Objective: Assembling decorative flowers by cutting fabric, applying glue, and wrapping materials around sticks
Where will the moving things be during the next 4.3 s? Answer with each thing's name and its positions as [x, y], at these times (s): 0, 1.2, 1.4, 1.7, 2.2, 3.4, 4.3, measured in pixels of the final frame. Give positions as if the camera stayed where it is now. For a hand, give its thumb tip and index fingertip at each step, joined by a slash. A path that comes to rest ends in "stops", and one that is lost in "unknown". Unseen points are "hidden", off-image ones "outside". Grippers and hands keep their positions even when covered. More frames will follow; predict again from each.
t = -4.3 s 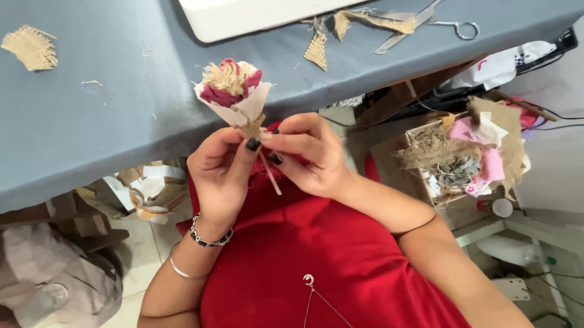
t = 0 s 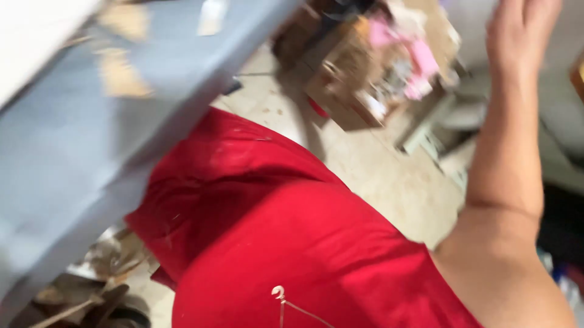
piece of jute twine: hidden [174, 147] [171, 142] [223, 169] [235, 162] [212, 166] [116, 197]
left hand: [84, 208]/[108, 179] outside [36, 297]/[88, 254] [218, 197]/[215, 160] [213, 186]/[226, 157] [203, 191]/[206, 167] [85, 232]/[111, 212]
right hand: [509, 0]/[510, 10] [210, 147]/[220, 152] [208, 149]/[216, 155] [246, 175]/[251, 168] [253, 180]/[259, 180] [224, 189]/[231, 197] [277, 130]/[263, 120]

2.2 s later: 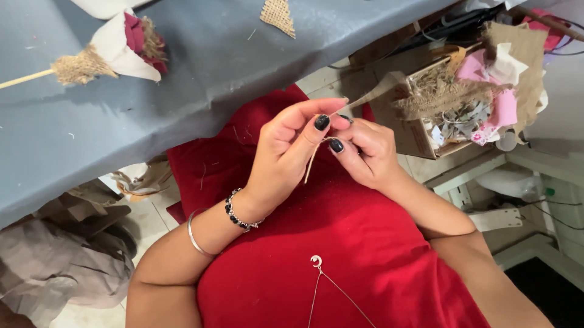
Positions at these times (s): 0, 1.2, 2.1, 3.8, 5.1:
piece of jute twine: [336, 114] [318, 108] [272, 87] outside hidden
left hand: [323, 122]/[340, 103] [306, 126]/[315, 106] [236, 106]/[255, 101] unknown
right hand: [336, 140]/[337, 144] [315, 134]/[313, 147] [364, 107]/[356, 93] outside [505, 2]/outside

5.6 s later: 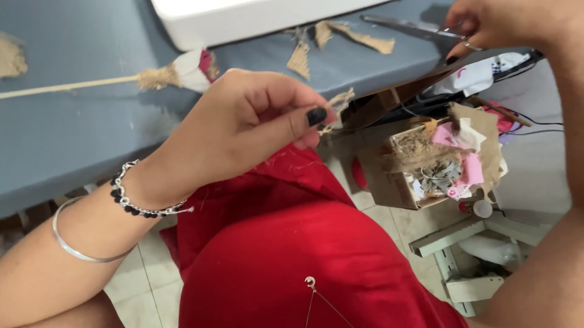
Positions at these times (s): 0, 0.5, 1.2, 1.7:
piece of jute twine: [336, 109] [277, 179] [243, 159] [240, 156]
metal scissors: [433, 31] [412, 27] [368, 51] [368, 51]
left hand: [314, 118]/[333, 125] [256, 190]/[276, 192] [225, 175]/[237, 166] [211, 186]/[221, 180]
right hand: [451, 61]/[455, 33] [386, 70]/[382, 36] [259, 145]/[258, 144] [264, 126]/[266, 128]

